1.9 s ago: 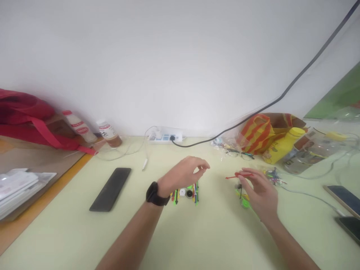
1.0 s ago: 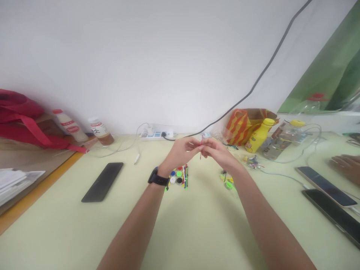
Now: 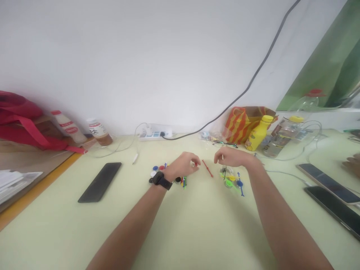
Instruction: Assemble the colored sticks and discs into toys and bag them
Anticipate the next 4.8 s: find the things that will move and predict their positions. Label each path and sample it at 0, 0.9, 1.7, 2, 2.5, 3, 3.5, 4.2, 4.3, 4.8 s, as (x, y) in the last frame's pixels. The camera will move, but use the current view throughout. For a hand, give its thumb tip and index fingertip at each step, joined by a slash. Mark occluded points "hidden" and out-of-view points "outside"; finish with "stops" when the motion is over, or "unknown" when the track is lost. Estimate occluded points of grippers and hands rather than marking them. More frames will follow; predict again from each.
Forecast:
black stick: (225, 173) (208, 152) (203, 149) (211, 164) (214, 170) stops
black disc: hidden (207, 152) (200, 151) (200, 166) stops
white stick: hidden (226, 173) hidden hidden (224, 169) (211, 150) (201, 149) (216, 168) stops
white disc: (223, 170) (223, 170) (223, 170) (223, 170) (228, 172) (212, 151) (198, 152) (193, 175) stops
green stick: (232, 186) (232, 186) (232, 186) (232, 186) (232, 186) (232, 186) (232, 186) (232, 186) (231, 185) (221, 166)
green disc: (229, 183) (229, 183) (229, 183) (229, 183) (229, 183) (229, 183) (229, 183) (229, 183) (229, 183) (220, 166)
left hand: (198, 168)/(199, 168) (205, 155)/(206, 150) (205, 157)/(202, 157) (202, 170)/(203, 168) (197, 171)/(199, 171) (202, 159)/(203, 152) (200, 161)/(199, 161) (194, 183)/(197, 181) (193, 181)/(196, 179) (202, 167)/(202, 160)
right hand: (220, 166)/(215, 165) (208, 152)/(207, 152) (204, 153)/(201, 154) (209, 162)/(206, 159) (229, 173)/(229, 171) (216, 157)/(213, 155) (206, 154)/(201, 155) (232, 187)/(234, 181) (233, 186)/(234, 181) (226, 169)/(223, 167)

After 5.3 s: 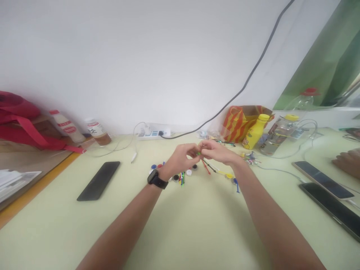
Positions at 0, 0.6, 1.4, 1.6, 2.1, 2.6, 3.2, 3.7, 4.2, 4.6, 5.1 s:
green stick: (200, 149) (208, 167) (206, 172) (206, 172) (206, 172) (206, 172) (206, 172) (206, 172) hidden hidden hidden
green disc: (199, 149) (199, 177) (197, 171) (195, 174) stops
yellow stick: (226, 175) (226, 175) (226, 175) (227, 175) (204, 146) (202, 148) (206, 171) (206, 171) (206, 171) (206, 171) hidden
yellow disc: (229, 176) (229, 176) (229, 176) (229, 176) (203, 146) (194, 157) (191, 169) (188, 179) stops
blue stick: (237, 184) (237, 184) (237, 184) (237, 184) (237, 184) (237, 184) (237, 184) (229, 164) (201, 152) (205, 146) (214, 168)
blue disc: (236, 181) (236, 181) (236, 181) (236, 181) (236, 181) (236, 181) (236, 181) (226, 161) (200, 146) (203, 165) (206, 185)
left hand: (202, 158)/(201, 157) (199, 184)/(202, 181) (198, 174)/(202, 170) (199, 169)/(201, 164) (204, 155)/(205, 147) (198, 161)/(196, 161) (193, 188)/(193, 187) (198, 167)/(198, 161) (202, 151)/(205, 147) (204, 159)/(202, 159) (207, 191)/(210, 194)
right hand: (202, 154)/(201, 153) (205, 164)/(207, 159) (217, 171)/(217, 164) (232, 180)/(231, 174) (207, 150)/(205, 149) (205, 153)/(201, 152) (232, 176)/(237, 171) (222, 161)/(222, 160) (200, 149)/(199, 148) (208, 150)/(204, 151) (205, 167)/(208, 162)

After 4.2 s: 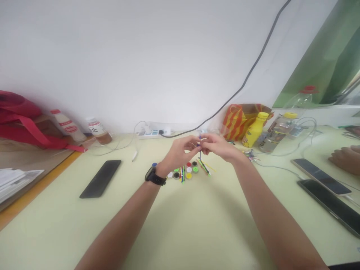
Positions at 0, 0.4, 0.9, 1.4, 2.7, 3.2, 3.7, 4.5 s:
yellow stick: (208, 167) (208, 167) hidden hidden (199, 176) hidden hidden hidden
blue stick: (200, 149) (204, 143) (214, 166) (213, 170) (201, 177) stops
blue disc: (199, 144) (202, 162) (206, 182) (200, 176) (192, 175) stops
clear plastic bag: (248, 155) (248, 155) (248, 155) (248, 155) (248, 155) hidden hidden (235, 152)
left hand: (202, 149)/(204, 144) (204, 157)/(201, 157) (207, 188)/(210, 191) (202, 179)/(207, 176) (189, 177)/(192, 167) (185, 159)/(183, 155) (191, 157)/(190, 153) (191, 161)/(191, 157)
right hand: (200, 147)/(198, 146) (207, 148)/(204, 149) (204, 164)/(207, 160) (205, 169)/(204, 161) (197, 171)/(196, 167) (229, 149)/(227, 148) unknown

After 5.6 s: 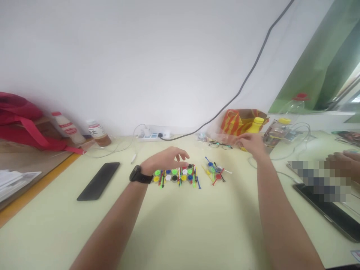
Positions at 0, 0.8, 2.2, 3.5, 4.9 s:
yellow stick: (209, 175) (209, 175) (195, 145) (212, 162) hidden
yellow disc: hidden (210, 180) (195, 143) (203, 169) hidden
blue stick: (210, 163) (210, 163) (210, 163) (210, 163) (217, 167)
left hand: (188, 165)/(189, 160) (192, 168)/(194, 165) (196, 146)/(196, 142) (206, 172)/(206, 172) (212, 171)/(214, 170)
right hand: (240, 140)/(237, 139) (216, 173)/(215, 166) (197, 147)/(196, 144) (221, 167)/(218, 163) (220, 166)/(217, 162)

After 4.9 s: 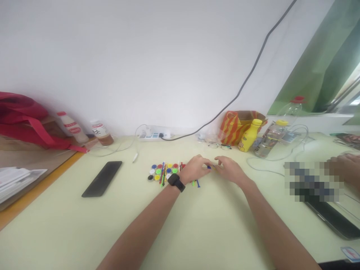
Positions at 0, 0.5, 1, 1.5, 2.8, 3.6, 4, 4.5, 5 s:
green stick: hidden hidden hidden (225, 167) (215, 151) (214, 160) (213, 164) (212, 169) (212, 169)
green disc: hidden hidden hidden (226, 164) (216, 152) (212, 159) (211, 178) hidden hidden
left hand: (211, 171)/(213, 169) (208, 171)/(209, 167) (204, 170)/(205, 167) (207, 167)/(207, 164) (213, 156)/(213, 150) (213, 164)/(214, 164) (212, 183)/(214, 181) (204, 178)/(205, 170) (204, 172)/(205, 167)
right hand: (218, 166)/(215, 162) (228, 168)/(230, 169) (225, 162)/(227, 163) (228, 164)/(228, 164) (217, 152)/(216, 150) (214, 163)/(211, 160) (215, 167)/(210, 163) (229, 164)/(233, 166) (230, 161)/(231, 162)

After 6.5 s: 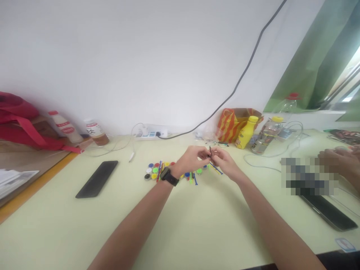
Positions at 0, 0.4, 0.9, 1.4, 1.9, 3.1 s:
black stick: (210, 152) (213, 164) stops
black disc: (209, 156) (207, 171) stops
white stick-and-disc toy: hidden hidden (229, 165) (230, 166) (228, 165) (215, 155)
left hand: (209, 160)/(212, 158) (209, 175)/(213, 175) (208, 173)/(208, 168) (206, 162)/(205, 158) (201, 167)/(201, 161) (211, 159)/(213, 149)
right hand: (212, 157)/(209, 155) (216, 162)/(212, 159) (228, 167)/(235, 168) (233, 172)/(231, 167) (232, 166)/(233, 167) (216, 157)/(216, 155)

